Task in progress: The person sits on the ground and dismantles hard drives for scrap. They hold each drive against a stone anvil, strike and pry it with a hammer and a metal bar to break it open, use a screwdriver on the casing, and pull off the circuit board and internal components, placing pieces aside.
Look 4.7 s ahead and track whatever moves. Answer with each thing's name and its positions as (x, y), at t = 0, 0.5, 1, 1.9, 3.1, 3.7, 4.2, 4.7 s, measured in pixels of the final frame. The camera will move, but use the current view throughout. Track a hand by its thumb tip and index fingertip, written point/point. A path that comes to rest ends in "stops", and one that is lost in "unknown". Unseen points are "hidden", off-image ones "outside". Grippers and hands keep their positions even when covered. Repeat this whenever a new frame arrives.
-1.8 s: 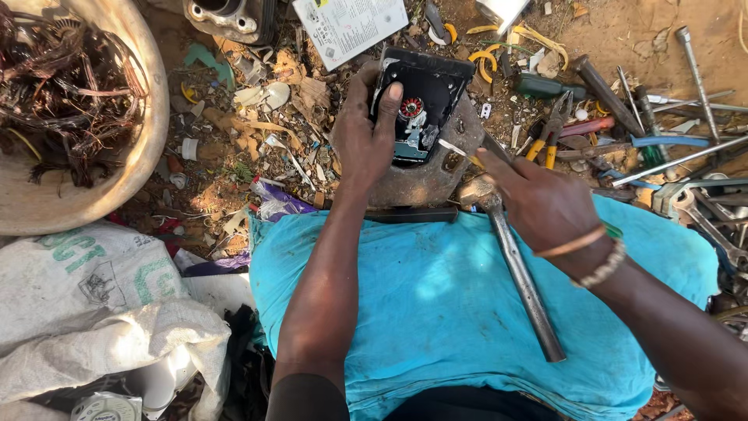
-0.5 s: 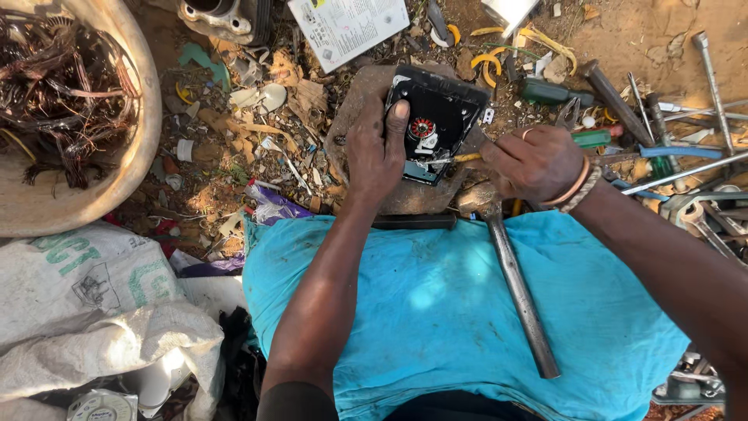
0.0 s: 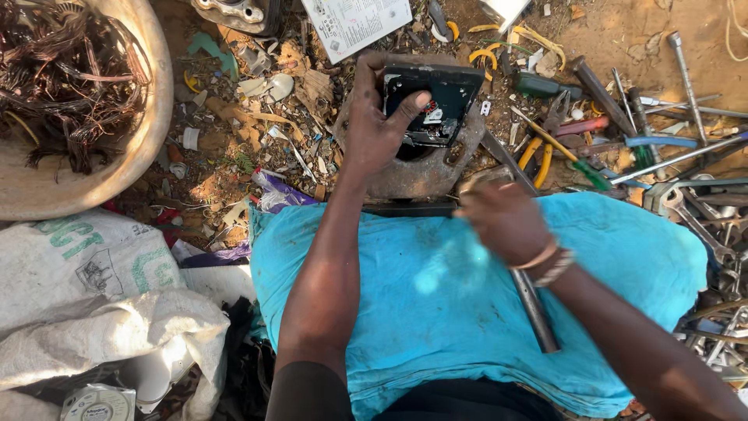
black hard drive casing: (430, 105) (419, 114) (428, 108) (444, 114) (439, 169) (443, 167) (446, 169) (448, 172)
metal-handled hammer: (522, 281) (522, 281) (522, 281) (522, 281) (522, 281) (533, 254) (554, 321) (556, 319)
flat steel chisel bar: (409, 209) (434, 221) (439, 151) hidden (466, 189) (468, 165) (468, 168) (468, 174)
left hand: (429, 95)/(401, 61) (416, 107)/(405, 78) (419, 96)/(414, 67) (446, 112)/(456, 80) (449, 191)/(458, 155) (452, 189)/(458, 149) (458, 189)/(460, 153) (463, 184)/(457, 157)
right hand: (474, 213)/(465, 201) (462, 230)/(468, 219) (463, 146)/(483, 138) (444, 148)/(450, 123) (460, 231)/(489, 160) (505, 207)/(498, 212) (561, 299)/(537, 280) (544, 320)/(545, 312)

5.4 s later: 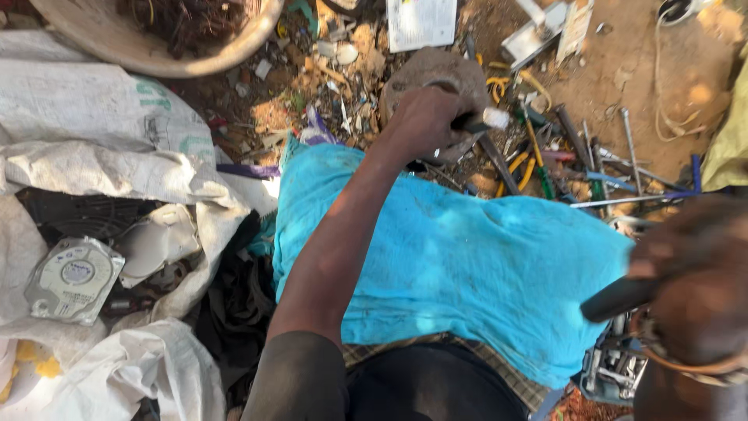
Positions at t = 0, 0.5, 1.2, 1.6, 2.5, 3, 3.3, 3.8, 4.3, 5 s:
black hard drive casing: (464, 120) (463, 120) (460, 116) (458, 114) (453, 109) (456, 118) (451, 108) (446, 113) (440, 90) hidden
metal-handled hammer: (637, 290) (656, 269) (553, 193) (536, 182) (450, 232) stops
flat steel chisel bar: (483, 120) (481, 118) (474, 112) (468, 110) (469, 107) (457, 134) (451, 147) (497, 123) (484, 75) (506, 55)
left hand: (466, 135)/(471, 111) (465, 136)/(471, 110) (462, 131)/(477, 61) (459, 125)/(470, 67) (439, 121)/(443, 115) (444, 121)/(444, 100) (440, 108)/(445, 87) (443, 108)/(440, 92) (431, 87)/(425, 70) (469, 95)/(465, 90)
right hand: (694, 220)/(638, 213) (685, 218)/(655, 208) (553, 191)/(545, 199) (516, 187)/(518, 204) (465, 128)/(481, 89) (471, 150)/(467, 139) (465, 178)/(463, 170) (512, 138)/(519, 125) (489, 82)/(501, 65) (487, 76)/(500, 65)

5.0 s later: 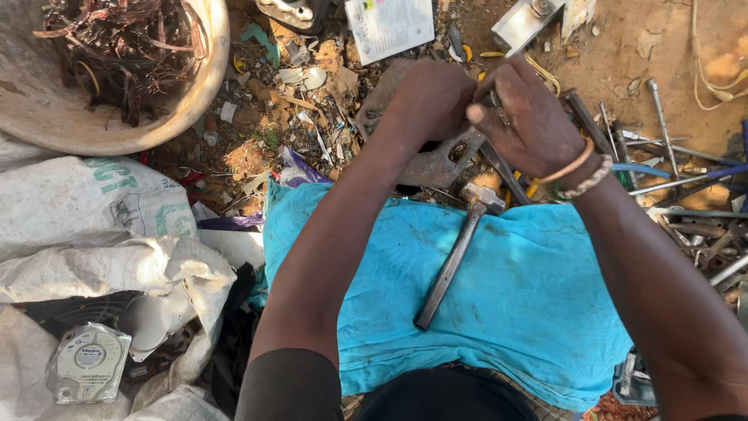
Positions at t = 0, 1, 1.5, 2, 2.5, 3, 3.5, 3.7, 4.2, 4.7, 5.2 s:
metal-handled hammer: (458, 251) (562, 236) (722, 193) (653, 177) (715, 191) (692, 198) (706, 249) (589, 173) (565, 175) (584, 177) (589, 183)
flat steel chisel bar: (489, 82) (481, 98) (471, 99) (472, 108) (473, 112) (469, 104) (472, 110) (474, 107) (474, 107) (480, 109) (480, 112)
left hand: (457, 113)/(452, 107) (457, 125)/(441, 110) (452, 125)/(435, 114) (447, 121)/(436, 104) (451, 126)/(438, 102) (445, 122)/(435, 100) (441, 120)/(434, 101) (445, 120)/(435, 102) (448, 122)/(435, 96) stops
right hand: (467, 113)/(484, 92) (554, 225)/(579, 186) (700, 178)/(697, 171) (623, 180)/(669, 119) (666, 193)/(669, 172) (668, 187)/(672, 190) (711, 189)/(709, 191) (557, 175)/(563, 179) (551, 175)/(557, 178) (567, 178)/(576, 174) (564, 173)/(568, 162)

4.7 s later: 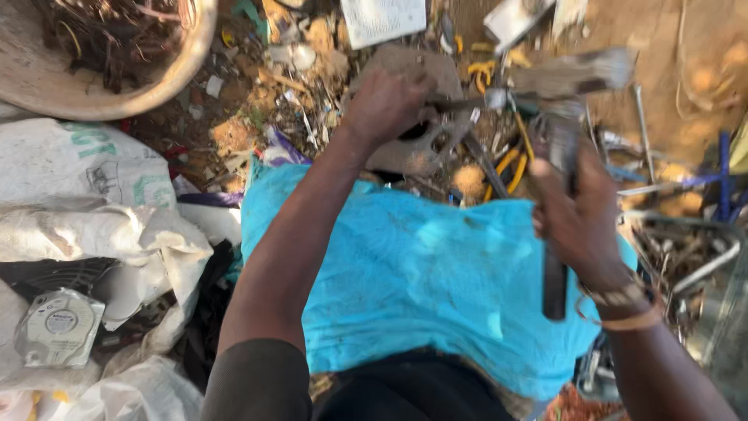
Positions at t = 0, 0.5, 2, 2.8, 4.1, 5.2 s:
black hard drive casing: hidden hidden (423, 95) (338, 103) (337, 71) (331, 63)
metal-handled hammer: (560, 175) (561, 181) (453, 251) stops
flat steel chisel bar: (467, 103) (467, 107) (440, 132) (493, 115) stops
left hand: (438, 120)/(427, 93) (436, 118)/(426, 90) (424, 93)/(421, 73) (314, 100)/(303, 99) (312, 64)/(306, 71) (303, 61)/(302, 68)
right hand: (545, 176)/(554, 173) (540, 170)/(545, 161) (462, 159)/(472, 126) (419, 131)/(412, 124) (451, 124)/(443, 112) (414, 118)/(422, 106)

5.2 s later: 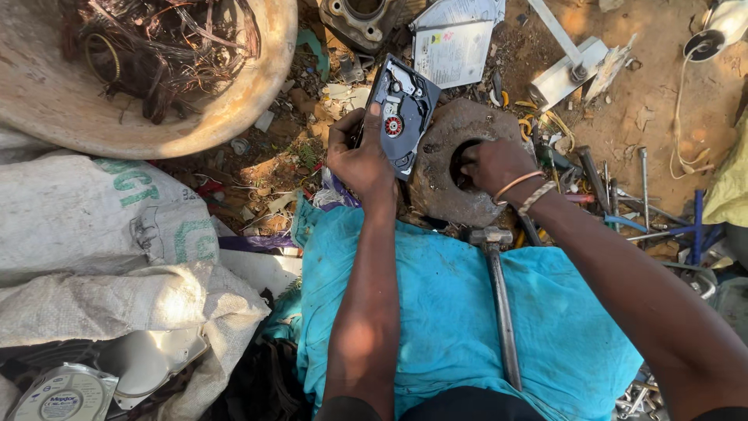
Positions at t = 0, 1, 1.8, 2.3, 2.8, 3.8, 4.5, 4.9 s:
black hard drive casing: (400, 115) (400, 114) (404, 110) (406, 112) (406, 115) (448, 177) stops
dark pointed metal bar: (529, 229) (529, 229) (529, 229) (529, 229) (529, 229) (529, 229) (529, 229) (524, 202)
left hand: (373, 110)/(365, 115) (374, 107)/(366, 112) (382, 107)/(372, 110) (382, 106)/(372, 110) (381, 102)/(373, 108) (439, 155)/(427, 143) (426, 176)/(411, 129) (432, 175)/(422, 135)
right hand: (461, 169)/(467, 157) (471, 173)/(473, 169) (491, 181)/(490, 177) (479, 172)/(477, 164) (525, 184)/(528, 178) (508, 323)/(508, 303) (506, 216)/(517, 207) (496, 220)/(509, 200)

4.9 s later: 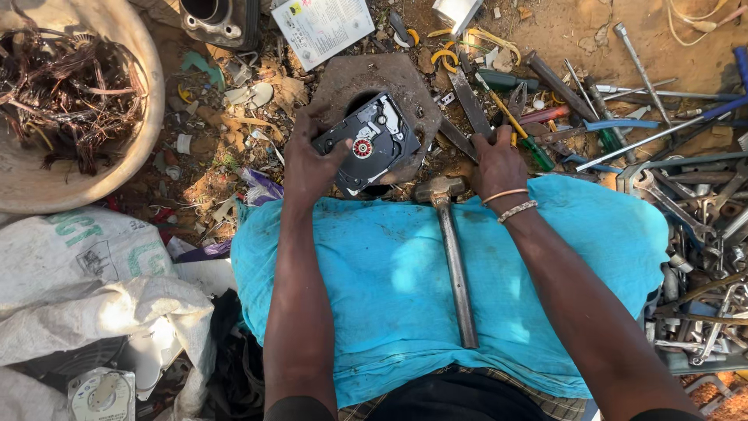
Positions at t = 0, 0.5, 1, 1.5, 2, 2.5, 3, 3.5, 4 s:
black hard drive casing: (368, 143) (361, 132) (365, 127) (383, 116) (370, 107) (381, 114) (395, 131) (396, 133) (380, 140)
dark pointed metal bar: (460, 140) (480, 146) (456, 151) stops
left hand: (349, 144)/(325, 108) (328, 123)/(305, 103) (338, 125)/(326, 104) (368, 131)/(331, 87) (342, 109)/(329, 86) (346, 118)/(332, 83) (362, 128)/(357, 101) (369, 131)/(357, 104) (326, 159)/(343, 129)
right hand: (467, 168)/(474, 141) (492, 172)/(486, 160) (471, 151)/(484, 138) (475, 150)/(481, 135) (499, 131)/(495, 129) (454, 138)/(458, 113) (439, 166)/(436, 145) (439, 169)/(436, 146) (438, 165)/(422, 152)

